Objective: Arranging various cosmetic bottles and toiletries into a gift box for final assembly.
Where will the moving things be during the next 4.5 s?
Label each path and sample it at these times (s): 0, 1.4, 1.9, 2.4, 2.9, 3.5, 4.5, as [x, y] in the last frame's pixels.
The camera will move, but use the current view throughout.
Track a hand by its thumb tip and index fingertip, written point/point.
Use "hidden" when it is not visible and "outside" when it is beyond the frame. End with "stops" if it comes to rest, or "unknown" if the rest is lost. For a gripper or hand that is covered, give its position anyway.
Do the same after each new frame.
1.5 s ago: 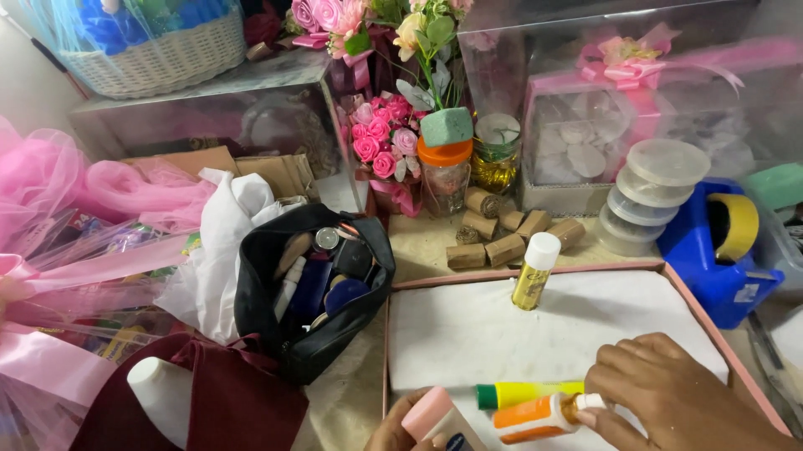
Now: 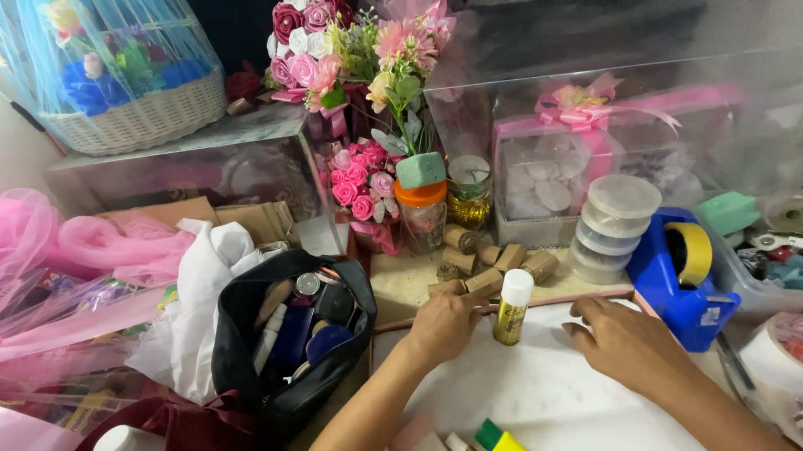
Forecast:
left hand: [473, 310]/[489, 289] [496, 302]/[500, 293] [486, 272]/[501, 289] [485, 280]/[502, 289] [523, 340]/[511, 296] [518, 348]/[512, 300] [509, 347]/[499, 312]
right hand: [571, 330]/[578, 320] [584, 315]/[580, 300] [585, 317]/[581, 304] [589, 312]/[584, 296] stops

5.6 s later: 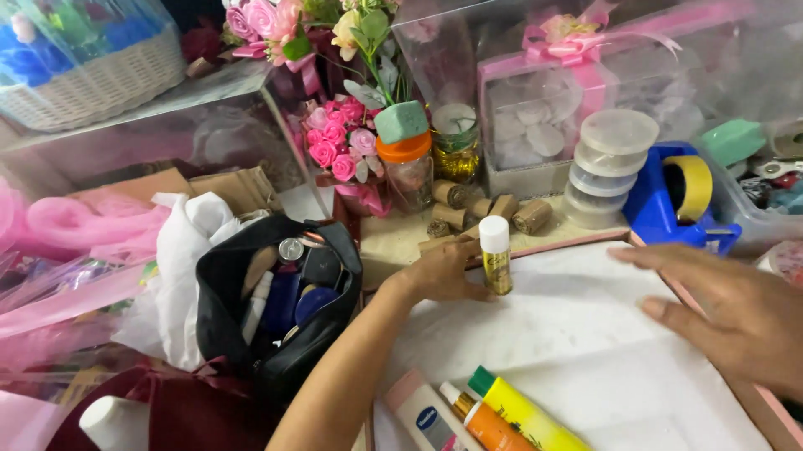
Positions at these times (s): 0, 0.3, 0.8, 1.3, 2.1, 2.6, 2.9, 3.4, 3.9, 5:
gold bottle with white cap: [497, 258] [497, 258] [497, 258] [497, 258] [497, 258] [497, 258] [497, 258] [497, 258] [501, 262] [556, 227]
yellow bottle with green cap: [529, 415] [529, 415] [499, 393] [519, 403] [459, 278] [454, 270] [457, 269] [458, 269] [459, 268] [496, 264]
left hand: [490, 299]/[491, 252] [451, 310]/[445, 254] [433, 318]/[418, 260] [459, 335]/[460, 269] [472, 293]/[460, 261] [460, 287]/[449, 258] [459, 286]/[449, 259] [461, 287]/[451, 257] [463, 286]/[451, 259] [496, 284]/[488, 262]
right hand: [645, 299]/[613, 248] [547, 413]/[516, 373] [506, 396]/[481, 366] [505, 382]/[481, 354] [528, 292]/[530, 233] [527, 278]/[529, 230] [522, 282]/[520, 240] [520, 284]/[519, 248] [501, 285]/[512, 247] [544, 232]/[564, 215]

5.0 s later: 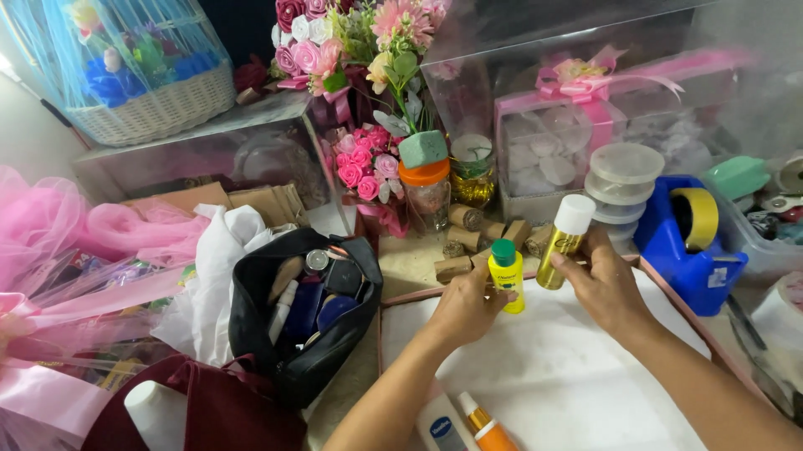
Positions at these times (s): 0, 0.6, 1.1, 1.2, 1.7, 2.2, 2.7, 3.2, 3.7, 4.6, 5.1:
gold bottle with white cap: [563, 244] [565, 246] [560, 273] [566, 277] stops
orange spray bottle: [489, 432] [489, 432] [489, 432] [489, 432] [489, 432] [489, 432] [504, 449] [480, 345] [461, 301] stops
pink Vaseline lotion bottle: [444, 430] [444, 430] [444, 430] [444, 430] [444, 430] [444, 430] [444, 430] [444, 430] [444, 430] [459, 442] [435, 425]
left hand: [507, 295]/[499, 276] [513, 294]/[501, 276] [510, 295]/[498, 279] [512, 295]/[500, 279] [519, 296]/[498, 254] [502, 285]/[481, 250] [473, 428]/[490, 396] [442, 324]/[451, 316] [447, 277]/[450, 271] [457, 443]/[426, 374] [420, 397]/[415, 362]
right hand: [551, 248]/[571, 235] [554, 251]/[574, 241] [553, 283]/[565, 261] [560, 294]/[568, 267] [565, 299]/[566, 268] [565, 299]/[566, 266] stops

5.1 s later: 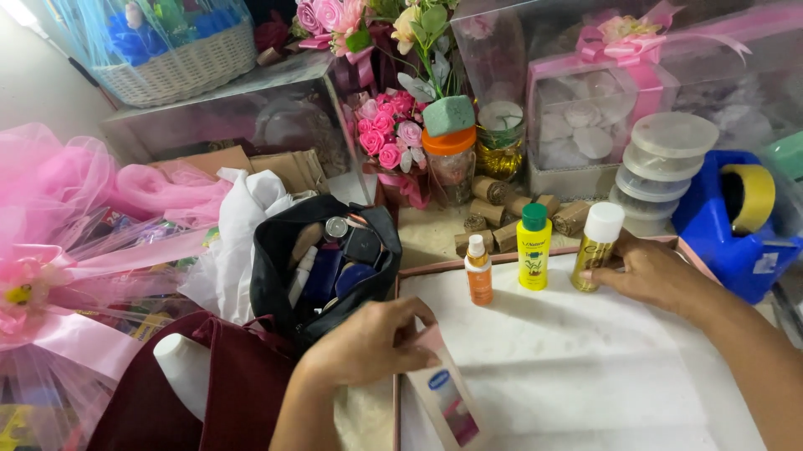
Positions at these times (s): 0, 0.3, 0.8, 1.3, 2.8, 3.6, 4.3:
pink Vaseline lotion bottle: [445, 391] [411, 287] [422, 265] [422, 262] [422, 267] stops
left hand: [432, 364]/[428, 330] [406, 273]/[399, 250] [421, 254]/[426, 227] [411, 264]/[430, 230] [430, 273]/[428, 232] [432, 273]/[428, 230] [428, 272]/[425, 224]

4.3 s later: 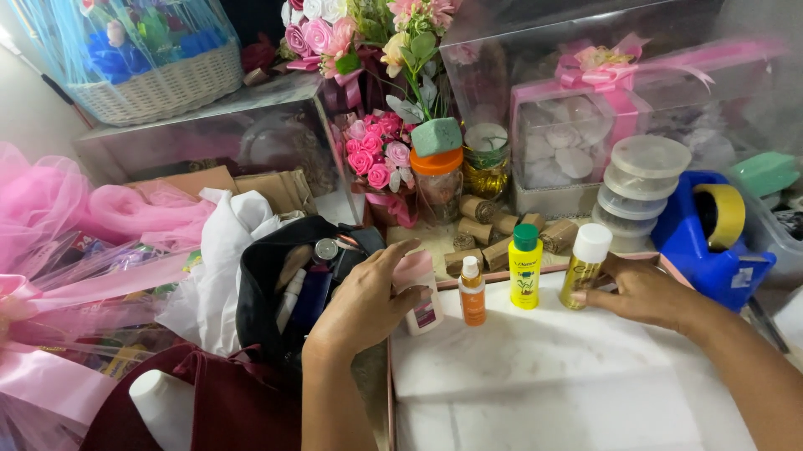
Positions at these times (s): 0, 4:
gold bottle with white cap: [583, 268] [552, 222]
left hand: [421, 296]/[417, 247] [396, 405]/[427, 376]
right hand: [574, 296]/[580, 265] [546, 230]/[557, 189]

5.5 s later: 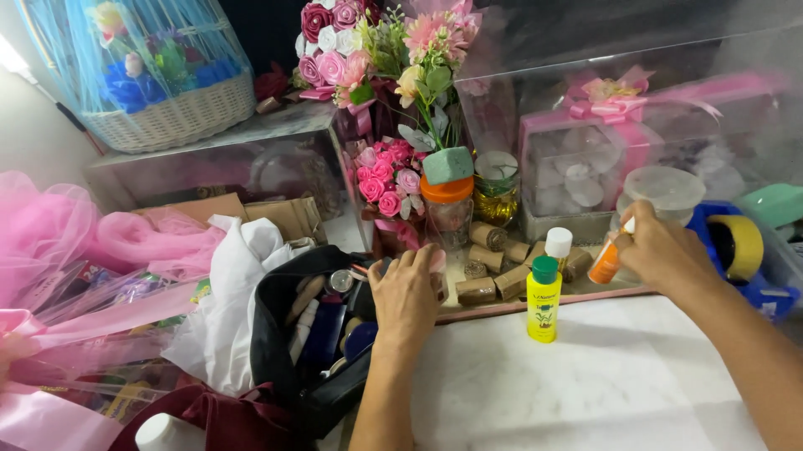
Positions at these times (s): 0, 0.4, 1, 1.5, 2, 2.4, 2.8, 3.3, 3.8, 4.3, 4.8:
pink Vaseline lotion bottle: [437, 272] [441, 275] [441, 276] [443, 274] [445, 277] [446, 278] [461, 281] [447, 277] [451, 277] [491, 318] [463, 266]
left hand: [425, 278]/[433, 248] [426, 278]/[437, 254] [424, 286]/[434, 252] [432, 285]/[434, 246] [436, 283]/[435, 247] [442, 286]/[436, 246] [442, 285]/[438, 236] [435, 278]/[437, 240] [429, 278]/[442, 254] [461, 299]/[483, 263] [439, 267]/[454, 235]
right hand: [619, 233]/[631, 227] [603, 255]/[611, 240] [619, 260]/[623, 216] [586, 378]/[584, 321] [563, 393]/[557, 339] [561, 393]/[552, 340] [564, 394]/[551, 342] stops

